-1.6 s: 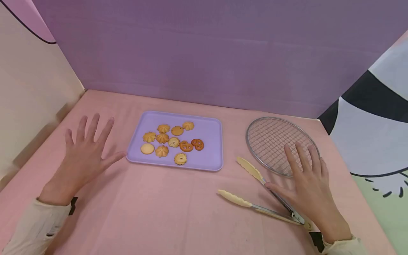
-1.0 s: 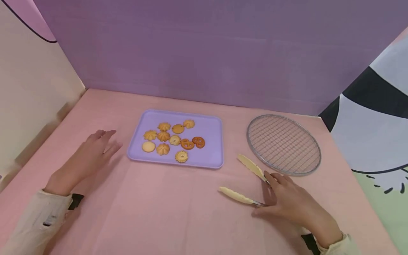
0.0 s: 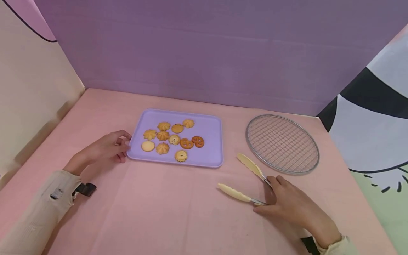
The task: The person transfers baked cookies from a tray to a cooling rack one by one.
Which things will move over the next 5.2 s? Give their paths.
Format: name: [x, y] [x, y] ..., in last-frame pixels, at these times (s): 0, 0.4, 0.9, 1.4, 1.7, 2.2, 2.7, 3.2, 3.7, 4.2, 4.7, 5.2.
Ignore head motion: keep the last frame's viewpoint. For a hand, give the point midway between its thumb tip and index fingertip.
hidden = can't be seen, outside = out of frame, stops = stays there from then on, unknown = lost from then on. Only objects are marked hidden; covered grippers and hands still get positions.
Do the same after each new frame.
metal tongs with cream tips: [266, 193] [264, 181] [261, 168] [249, 157] [238, 154] [232, 149] [229, 149] [230, 152] [236, 151] [247, 150] [260, 143] [272, 138]
dark brown pretzel-shaped cookie: [198, 142] [198, 142] [198, 142] [198, 142] [198, 142] [198, 142] [198, 142] [197, 142] [203, 139] [215, 135] [228, 126] [243, 118]
right hand: [266, 192] [266, 176] [264, 164] [253, 156] [244, 156] [236, 150] [232, 150] [233, 152] [239, 151] [251, 151] [262, 145] [275, 139]

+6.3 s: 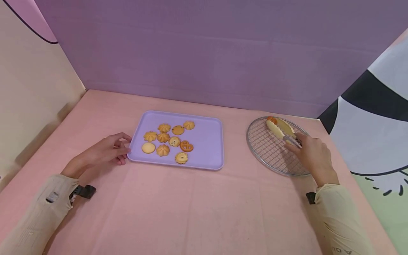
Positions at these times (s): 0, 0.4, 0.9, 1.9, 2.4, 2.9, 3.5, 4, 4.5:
metal tongs with cream tips: [291, 140] [289, 141] [291, 139] [264, 139] [248, 148] [228, 152] [210, 156] [220, 160] [223, 162]
pale scalloped ring cookie: [182, 158] [182, 158] [182, 158] [182, 158] [182, 158] [182, 158] [182, 158] [190, 155] [195, 155]
right hand: [294, 140] [292, 142] [293, 140] [269, 139] [251, 147] [233, 152] [215, 155] [227, 165] [230, 165]

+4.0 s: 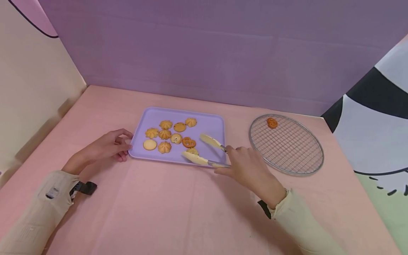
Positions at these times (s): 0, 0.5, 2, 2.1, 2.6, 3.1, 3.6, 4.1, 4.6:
metal tongs with cream tips: [222, 158] [225, 160] [247, 150] [250, 149] [269, 137] [283, 133] [295, 133] [304, 134] [308, 137]
pale scalloped ring cookie: [192, 152] [197, 152] [217, 136] [220, 134] [241, 121] [257, 115] [271, 115] [283, 117] [287, 121]
right hand: [230, 164] [233, 163] [253, 155] [256, 153] [274, 144] [287, 137] [297, 135] [305, 137] [310, 140]

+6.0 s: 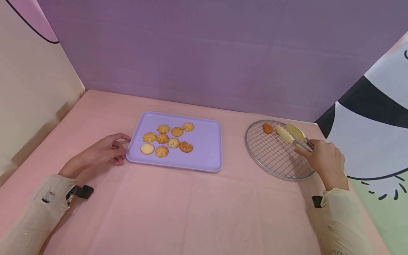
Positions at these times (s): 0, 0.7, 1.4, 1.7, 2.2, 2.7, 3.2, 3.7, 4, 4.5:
metal tongs with cream tips: [302, 143] [289, 140] [252, 149] [237, 153] [221, 156] [214, 156] [215, 155] [215, 155] [216, 156] [225, 158]
golden brown pretzel-shaped cookie: [186, 147] [186, 147] [186, 147] [186, 147] [186, 147] [186, 147] [187, 144] [187, 143] [188, 145] [196, 146]
right hand: [305, 147] [289, 141] [257, 147] [242, 152] [226, 155] [221, 159] [221, 158] [221, 157] [222, 158] [231, 160]

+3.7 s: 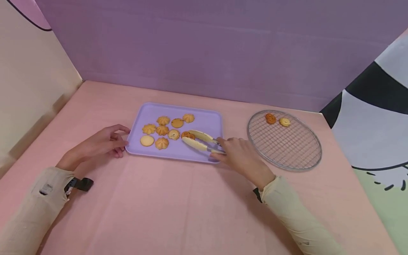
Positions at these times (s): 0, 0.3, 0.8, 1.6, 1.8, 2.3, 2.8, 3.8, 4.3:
metal tongs with cream tips: [216, 147] [218, 148] [227, 151] [245, 147] [253, 143] [270, 138] [281, 137] [284, 141] [287, 142]
golden brown pretzel-shaped cookie: [188, 136] [189, 138] [197, 139] [214, 132] [221, 126] [240, 120] [253, 120] [258, 126] [259, 128]
right hand: [222, 150] [224, 150] [233, 153] [250, 150] [257, 147] [273, 141] [283, 139] [286, 143] [288, 144]

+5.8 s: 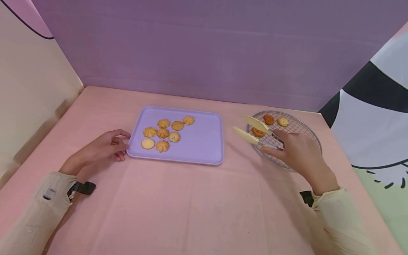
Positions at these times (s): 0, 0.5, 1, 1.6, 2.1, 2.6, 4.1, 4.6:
metal tongs with cream tips: [269, 141] [253, 143] [232, 138] [216, 128] [212, 126] [216, 127] [264, 150] [283, 155]
golden flower-shaped swirl cookie: [189, 120] [189, 120] [189, 120] [189, 120] [187, 121] [189, 119] [232, 132] [253, 134]
right hand: [273, 143] [257, 143] [237, 137] [221, 130] [217, 129] [221, 130] [267, 150] [286, 156]

